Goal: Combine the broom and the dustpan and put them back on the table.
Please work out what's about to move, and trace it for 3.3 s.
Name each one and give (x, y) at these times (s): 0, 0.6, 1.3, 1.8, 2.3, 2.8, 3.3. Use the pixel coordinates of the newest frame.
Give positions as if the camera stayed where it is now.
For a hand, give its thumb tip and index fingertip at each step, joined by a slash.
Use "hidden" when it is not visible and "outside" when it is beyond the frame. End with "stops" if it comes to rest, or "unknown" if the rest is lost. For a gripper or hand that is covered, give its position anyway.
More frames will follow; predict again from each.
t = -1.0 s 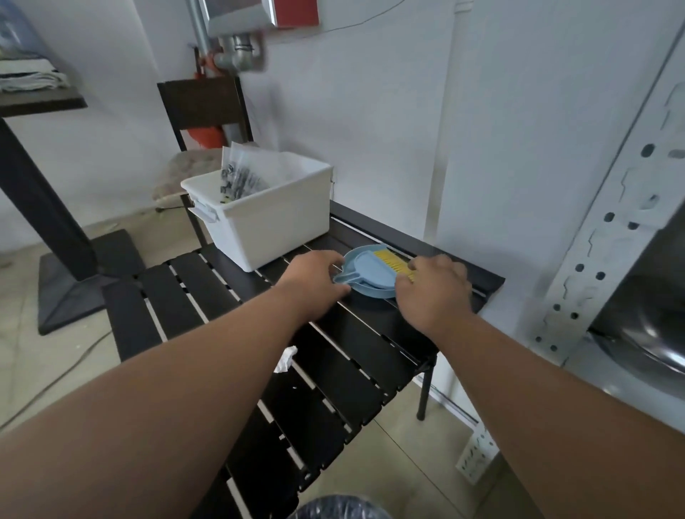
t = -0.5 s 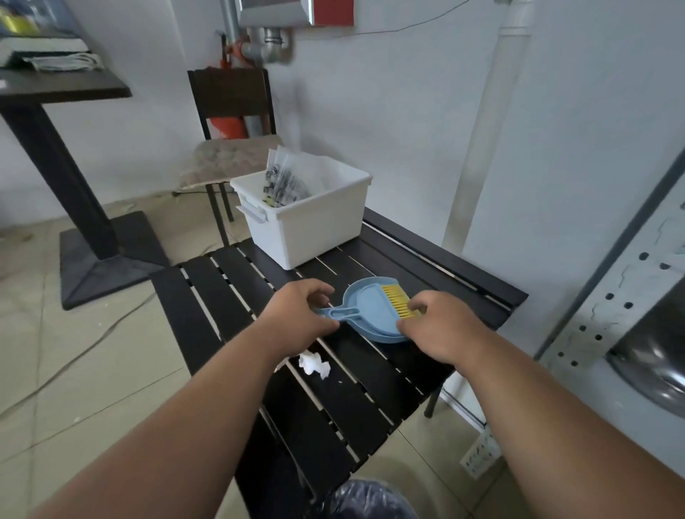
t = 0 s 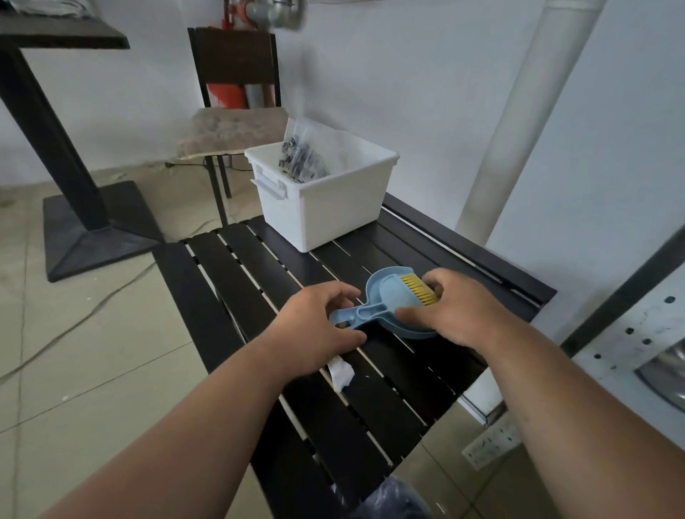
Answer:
small blue dustpan: (398, 304) (389, 301) (387, 304) (382, 303) (426, 286) (462, 271) (463, 268)
small blue brush with yellow bristles: (401, 294) (383, 286) (382, 297) (382, 298) (423, 285) (457, 270) (460, 266)
left hand: (365, 333)/(364, 295) (352, 325)/(360, 303) (354, 327)/(358, 310) (348, 325)/(350, 311) (400, 320)/(403, 306) (433, 301)/(436, 289) (435, 298)/(435, 288)
right hand: (395, 312)/(419, 284) (384, 301)/(387, 282) (377, 310)/(392, 287) (375, 314)/(386, 278) (433, 314)/(424, 292) (460, 298)/(452, 274) (468, 296)/(456, 276)

